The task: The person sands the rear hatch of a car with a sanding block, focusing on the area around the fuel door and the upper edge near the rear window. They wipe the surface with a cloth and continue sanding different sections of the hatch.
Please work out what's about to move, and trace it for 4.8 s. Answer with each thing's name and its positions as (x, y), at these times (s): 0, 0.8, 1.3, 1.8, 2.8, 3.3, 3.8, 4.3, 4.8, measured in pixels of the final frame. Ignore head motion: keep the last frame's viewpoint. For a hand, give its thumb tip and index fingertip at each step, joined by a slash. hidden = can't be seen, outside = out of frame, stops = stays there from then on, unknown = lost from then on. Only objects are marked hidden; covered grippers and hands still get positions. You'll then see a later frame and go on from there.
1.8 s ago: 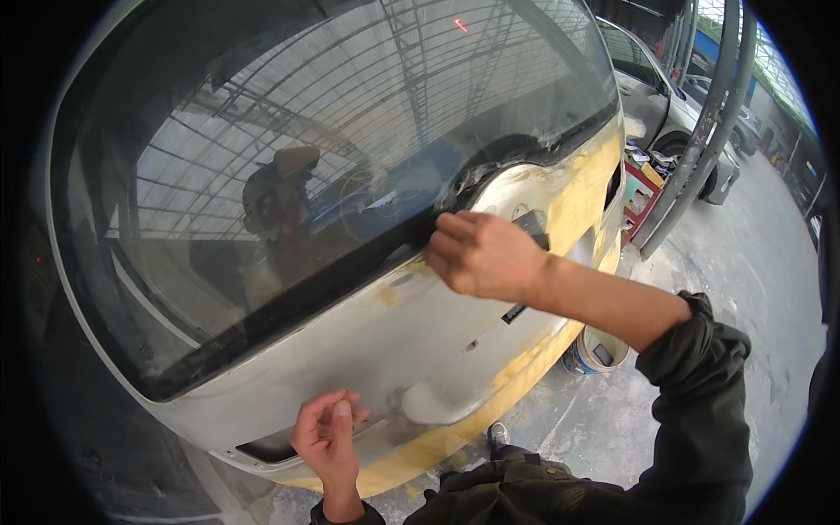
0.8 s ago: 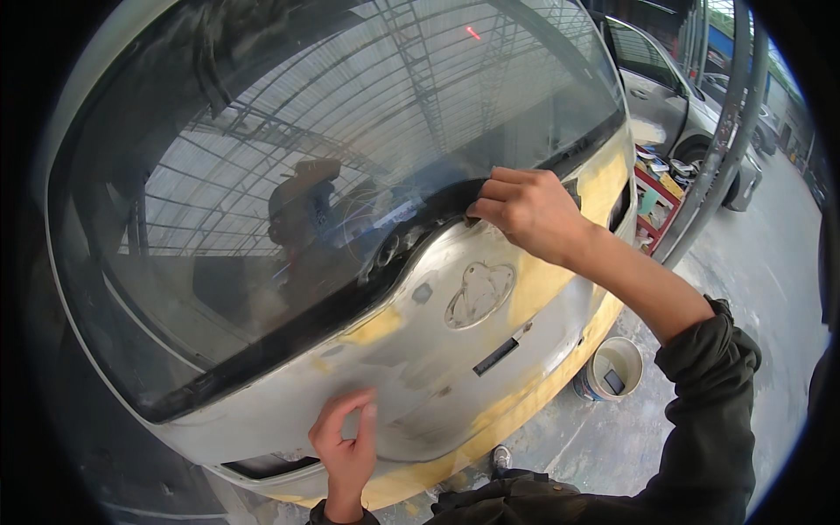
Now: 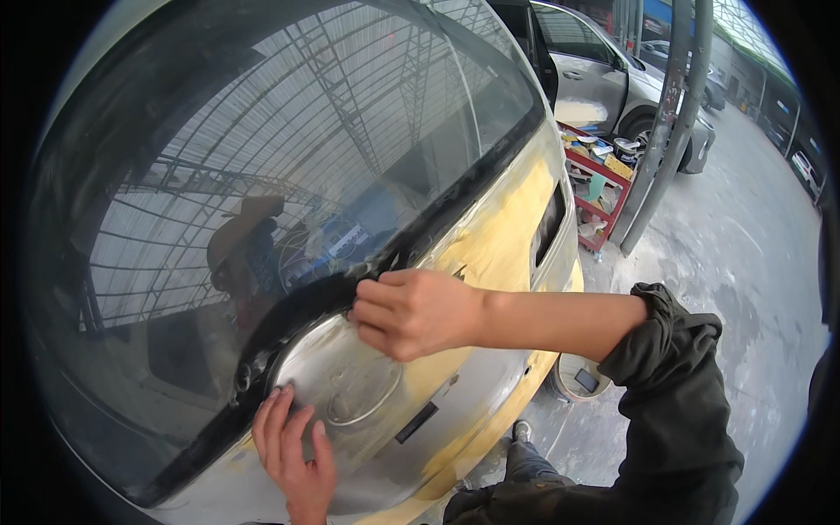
dark folded sandpaper sheet: (454, 276) (512, 177) (530, 145) (524, 145) (533, 162) (542, 142) (543, 153) (529, 155) (525, 150)
left hand: (315, 426)/(307, 411) (452, 283)/(458, 257) (476, 250)/(487, 227) (348, 406)/(345, 367) (433, 293)/(437, 266) (440, 288)/(445, 265) (439, 291)/(444, 270) stops
right hand: (387, 325)/(390, 318) (532, 171)/(524, 163) (545, 138)/(539, 133) (546, 137)/(537, 131) (533, 118)/(535, 122) (528, 110)/(532, 107) (536, 117)/(532, 111) (530, 116)/(533, 114) (529, 117)/(534, 118)

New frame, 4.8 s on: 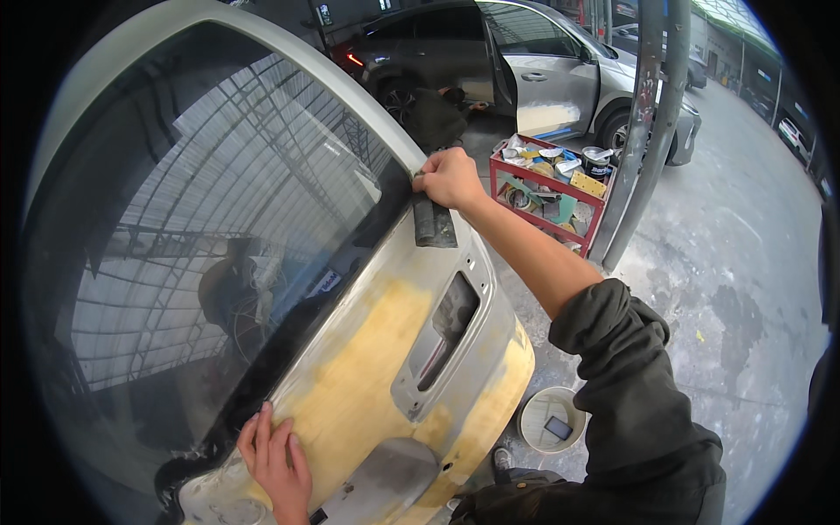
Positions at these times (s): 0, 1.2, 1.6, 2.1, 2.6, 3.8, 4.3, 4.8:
dark folded sandpaper sheet: (432, 218) (294, 396) (302, 471) (569, 427) (597, 438) (550, 410) stops
left hand: (290, 440)/(287, 426) (252, 469)/(246, 458) (249, 485)/(240, 465) (322, 394)/(318, 359) (344, 452)/(305, 435) outside (507, 472)/(495, 467) (534, 460)/(530, 456)
right hand: (416, 186)/(426, 183) (288, 362)/(296, 361) (269, 455)/(273, 448) (567, 405)/(566, 405) (600, 416)/(600, 418) (580, 415)/(582, 409) (558, 418)/(559, 416) (554, 423)/(551, 420)

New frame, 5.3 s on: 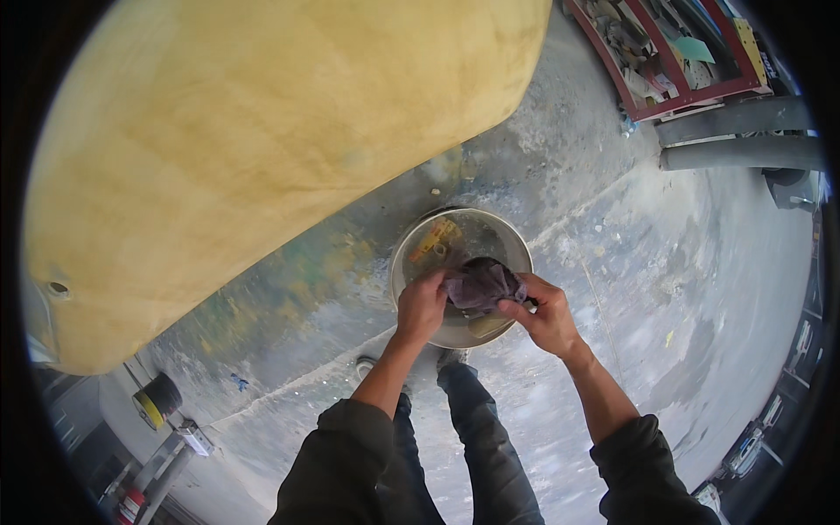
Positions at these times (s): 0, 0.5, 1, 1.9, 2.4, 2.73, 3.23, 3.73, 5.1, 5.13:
purple cloth: (482, 285) (427, 269) (482, 303) hidden hidden hidden hidden (505, 43) (529, 168) (534, 169)
left hand: (443, 287)/(447, 269) (415, 281)/(419, 267) (454, 306)/(469, 284) (304, 482)/(258, 449) (343, 476)/(318, 450) (335, 471)/(310, 445) (317, 498)/(298, 477) (353, 511)/(347, 495) (392, 189)/(414, 205) (381, 191)/(416, 204)
right hand: (504, 307)/(505, 292) (498, 274)/(507, 254) (487, 271)/(461, 266) unknown

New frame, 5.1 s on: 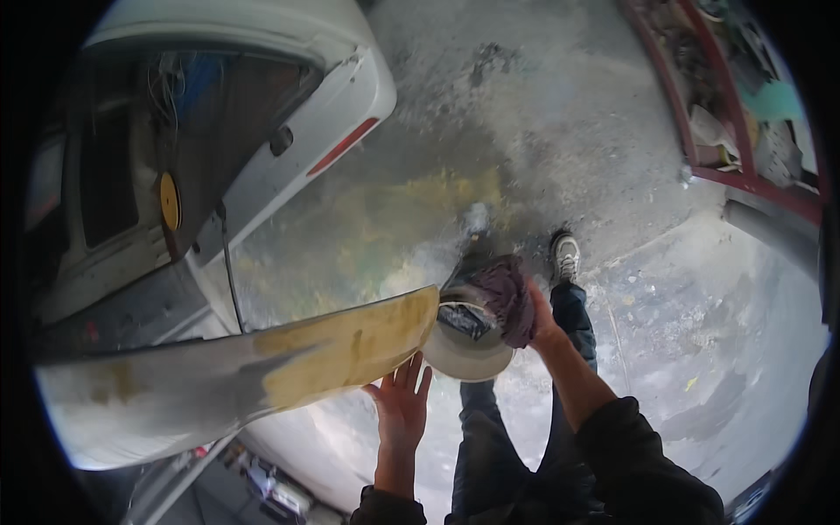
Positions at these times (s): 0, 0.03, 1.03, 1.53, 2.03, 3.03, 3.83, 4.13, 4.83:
purple cloth: (503, 297) (506, 298) (508, 282) (493, 338) (498, 381) (476, 398) (452, 442) (457, 435) hidden
left hand: (360, 382)/(393, 350) (354, 387)/(393, 352) (382, 404)/(405, 379) (487, 358)/(478, 338) (477, 377)/(480, 364) (458, 410)/(461, 391) (440, 449)/(444, 431) (444, 444)/(444, 424) (374, 514)/(377, 491)
right hand: (519, 277)/(489, 275) (524, 275)/(494, 275) (510, 262)/(495, 271) (499, 342)/(485, 320) (437, 330)/(414, 322) (425, 299)/(420, 285) (444, 234)/(446, 228) (467, 332)/(458, 302) unknown

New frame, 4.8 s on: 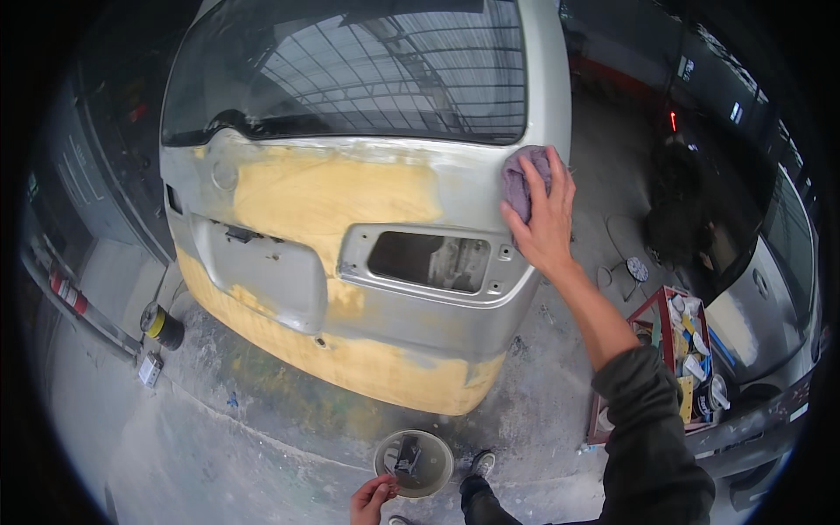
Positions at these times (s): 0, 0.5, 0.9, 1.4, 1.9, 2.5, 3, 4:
purple cloth: (525, 181) (339, 192) (353, 285) (487, 302) (421, 180) (365, 154) (301, 157) (185, 150)
left hand: (390, 482)/(396, 469) (339, 516)/(345, 509) outside/(350, 524) outside (230, 497)/(234, 490) (226, 398)/(235, 397) (228, 378)/(233, 376) (179, 340)/(183, 341)
right hand: (507, 208)/(521, 163) (334, 224)/(317, 213) (354, 310)/(339, 300) (490, 318)/(473, 298) (401, 191)/(406, 161) (362, 171)/(357, 147) (304, 175)/(293, 154) (185, 154)/(183, 143)

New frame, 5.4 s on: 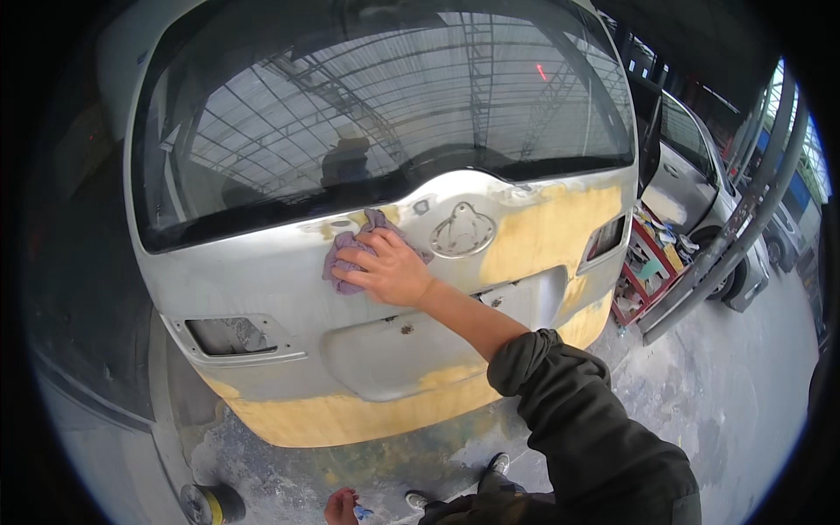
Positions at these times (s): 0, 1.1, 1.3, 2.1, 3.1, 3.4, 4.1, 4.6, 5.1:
dark folded sandpaper sheet: hidden hidden hidden hidden (563, 402) (570, 396) (593, 318) (472, 397) (507, 423)
purple cloth: (364, 253) (495, 287) (537, 326) (563, 385) (502, 452) (501, 445) (435, 464) (390, 419) (404, 428)
left hand: (346, 493)/(349, 488) (401, 486)/(397, 480) (412, 407)/(403, 381) (457, 294)/(447, 260) (503, 447)/(496, 453) (503, 443)/(497, 446) (434, 472)/(435, 462) (393, 442)/(382, 403) (390, 446)/(407, 413)
right hand: (366, 279)/(341, 268) (495, 301)/(485, 289) (534, 323)/(536, 306) (559, 371)/(557, 365) (543, 424)/(553, 427) (549, 425)/(551, 429) (577, 333)/(575, 324) (458, 388)/(447, 385) (469, 407)/(457, 387)

